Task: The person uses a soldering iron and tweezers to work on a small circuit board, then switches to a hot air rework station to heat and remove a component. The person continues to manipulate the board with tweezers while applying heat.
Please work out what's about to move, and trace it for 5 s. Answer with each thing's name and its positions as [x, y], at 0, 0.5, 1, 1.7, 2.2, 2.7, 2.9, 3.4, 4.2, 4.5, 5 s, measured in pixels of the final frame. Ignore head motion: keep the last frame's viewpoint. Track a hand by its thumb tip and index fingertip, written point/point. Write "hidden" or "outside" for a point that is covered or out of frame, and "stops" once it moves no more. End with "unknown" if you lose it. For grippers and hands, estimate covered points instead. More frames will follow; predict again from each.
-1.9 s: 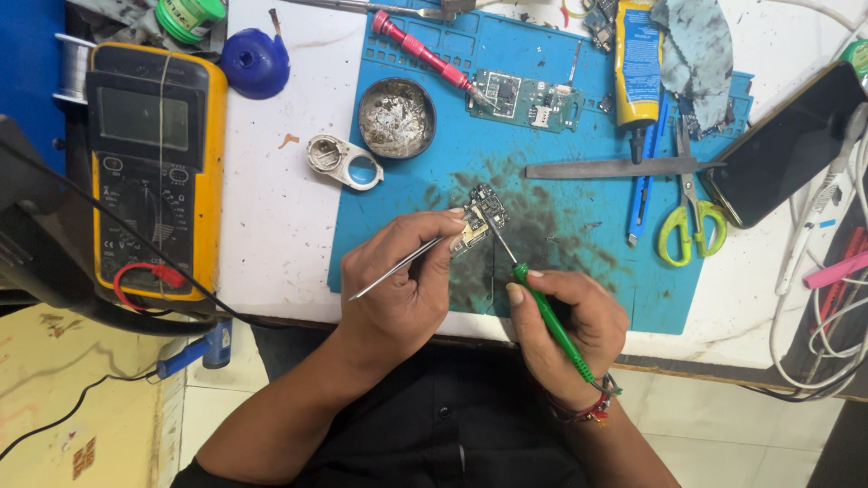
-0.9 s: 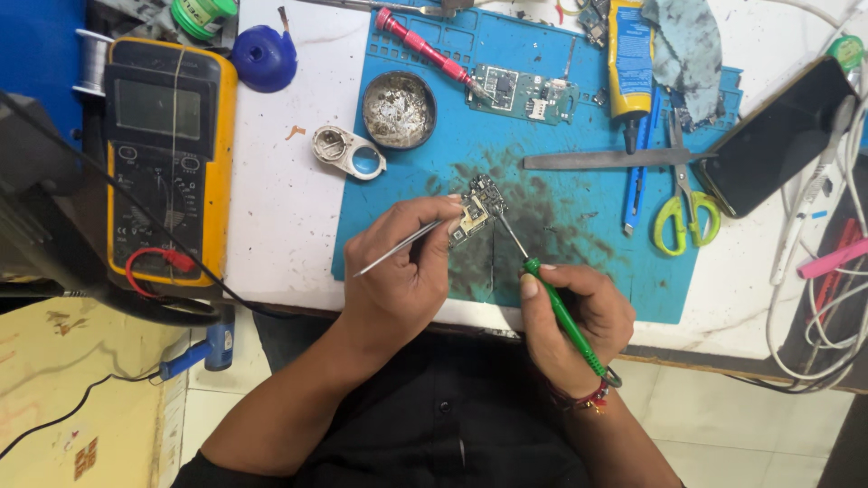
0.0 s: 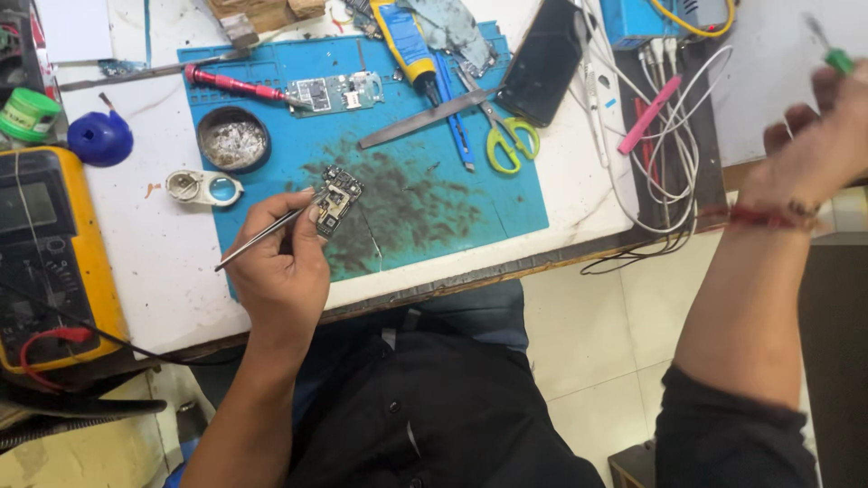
green-handled soldering iron: [841, 62] outside hidden hidden hidden hidden hidden hidden hidden hidden hidden
metal tweezers: [260, 237] [259, 232] [282, 213] [270, 228] [267, 227] [337, 290] [390, 299] [440, 295] [373, 299] [338, 301] [404, 271]
small black and gold circuit board: [335, 199] [333, 196] [342, 182] [328, 205] [332, 186] [334, 197] stops
black and yellow hot air gun: outside outside outside outside outside outside outside outside [119, 306] [300, 315] [139, 384]
left hand: [314, 207]/[306, 196] [310, 202]/[305, 191] [318, 191]/[313, 179] [312, 199]/[303, 188] [314, 196]/[300, 185] [374, 254]/[353, 237] [422, 341]/[369, 256] [338, 354]/[330, 338] [157, 373]/[87, 379] [335, 433]/[296, 428] [67, 473]/[56, 399]
right hand: [856, 82]/[837, 72] outside [705, 51]/[723, 31] [338, 187]/[332, 169] [389, 174]/[364, 158] [377, 265]/[375, 234] [395, 270]/[384, 247] [413, 304]/[404, 296] [335, 372]/[332, 399] [308, 318]/[283, 301] [348, 300]/[354, 282]

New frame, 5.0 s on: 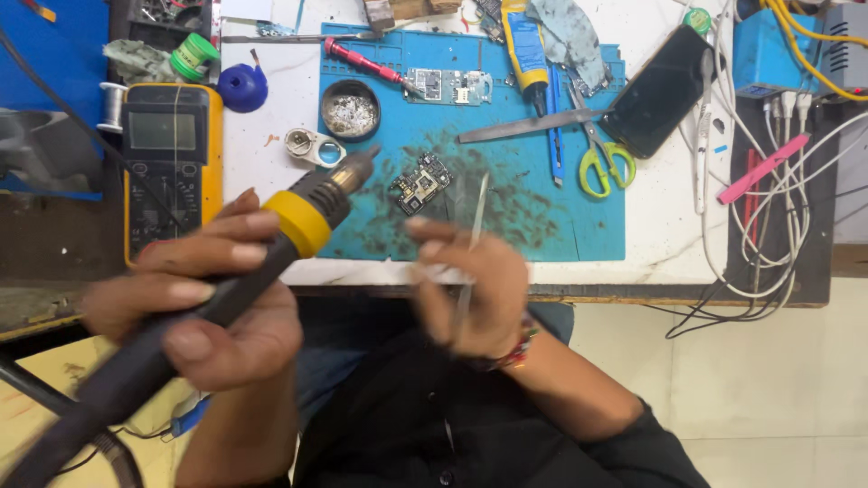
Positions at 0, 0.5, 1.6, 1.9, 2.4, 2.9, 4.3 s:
metal tweezers: [472, 251] [518, 209] [493, 213] stops
black and yellow hot air gun: [244, 278] [305, 121] [346, 25] [345, 26] [339, 28] [335, 22] [329, 19]
left hand: [184, 326]/[181, 272] [394, 99]/[363, 124] outside/[395, 47] outside/[393, 51] outside/[392, 50] outside/[392, 51] outside/[389, 45]
right hand: [414, 266]/[426, 248] [502, 206]/[515, 173] [468, 203]/[474, 187] stops

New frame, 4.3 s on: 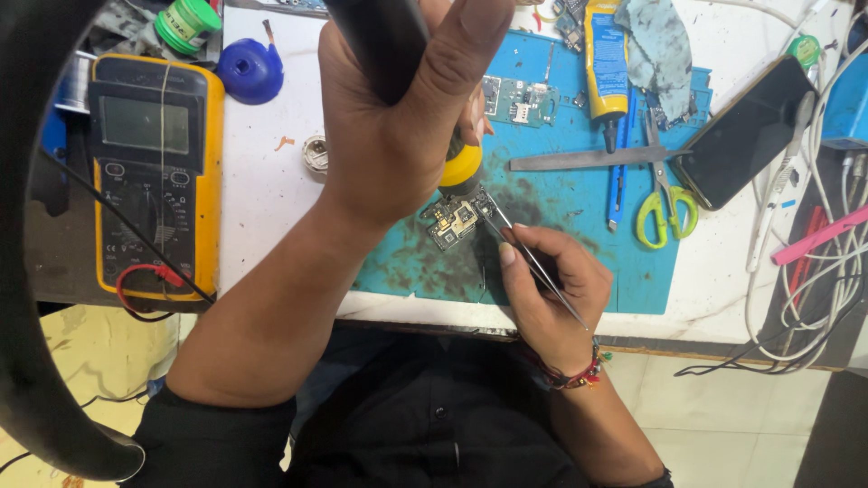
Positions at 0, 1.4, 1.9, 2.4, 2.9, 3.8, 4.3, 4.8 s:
metal tweezers: [534, 262] [536, 260] [537, 264] [540, 269] [587, 267] [508, 191] [591, 253] [613, 250]
black and yellow hot air gun: [400, 75] [401, 76] [402, 76] [397, 76] [394, 106] [309, 60] [338, 80] [375, 105]
left hand: [480, 31]/[472, 101] [484, 29]/[466, 105] [484, 29]/[471, 99] [482, 28]/[465, 99] outside/[400, 71] outside/[283, 31] outside/[324, 48] outside/[375, 64]
right hand: [509, 248]/[518, 230] [511, 246]/[522, 229] [511, 247]/[521, 231] [512, 250]/[521, 235] [558, 256]/[570, 234] [443, 240]/[490, 171] [575, 236]/[578, 199] [578, 244]/[594, 221]

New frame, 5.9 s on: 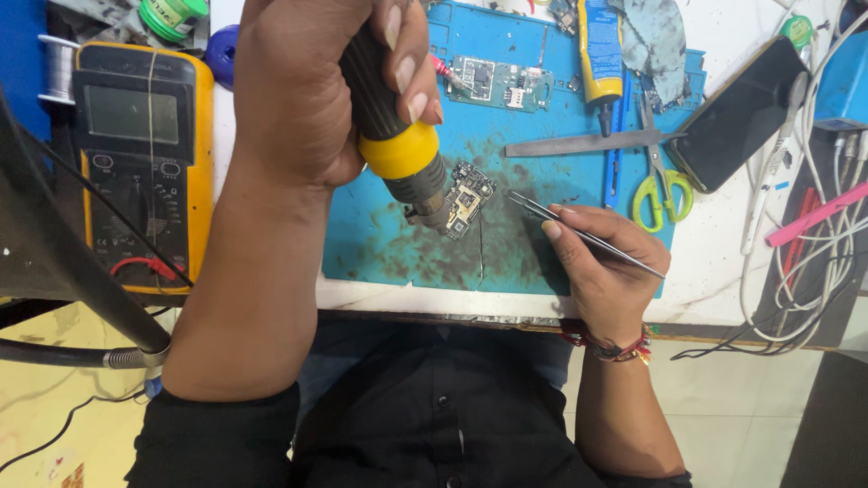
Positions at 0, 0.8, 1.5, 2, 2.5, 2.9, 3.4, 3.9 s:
metal tweezers: [589, 237] [666, 215] [634, 218] [576, 240] [562, 242] stops
black and yellow hot air gun: [373, 92] [373, 98] [374, 97] [409, 87] [411, 78] stops
left hand: outside/[375, 49] outside/[376, 61] outside/[374, 55] outside/[415, 64] [463, 22]/[485, 63] [463, 20]/[481, 69] [461, 23]/[483, 66] [465, 13]/[479, 70]
right hand: [553, 227]/[566, 212] [690, 216]/[674, 218] [659, 219]/[648, 214] [545, 230]/[559, 217] [529, 232]/[542, 219] stops

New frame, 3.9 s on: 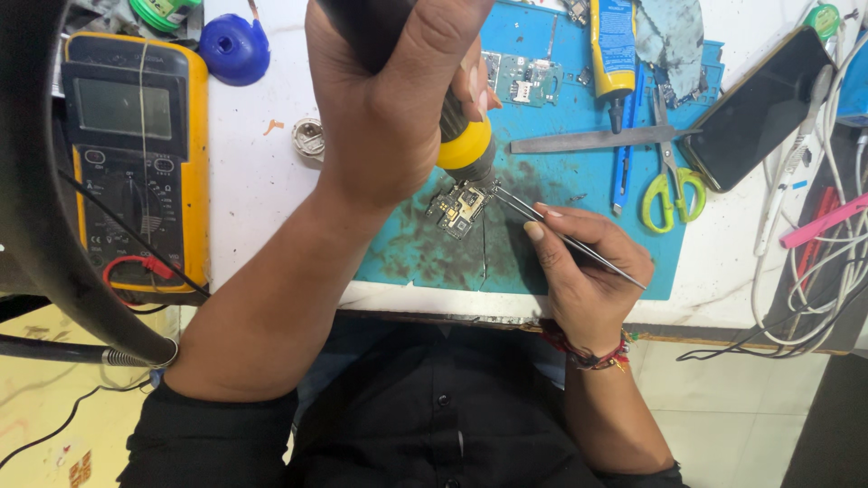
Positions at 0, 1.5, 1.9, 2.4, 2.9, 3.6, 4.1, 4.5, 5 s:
left hand: outside/[482, 60] outside/[486, 60] stops
right hand: [535, 229]/[548, 213] [543, 222]/[554, 208] stops

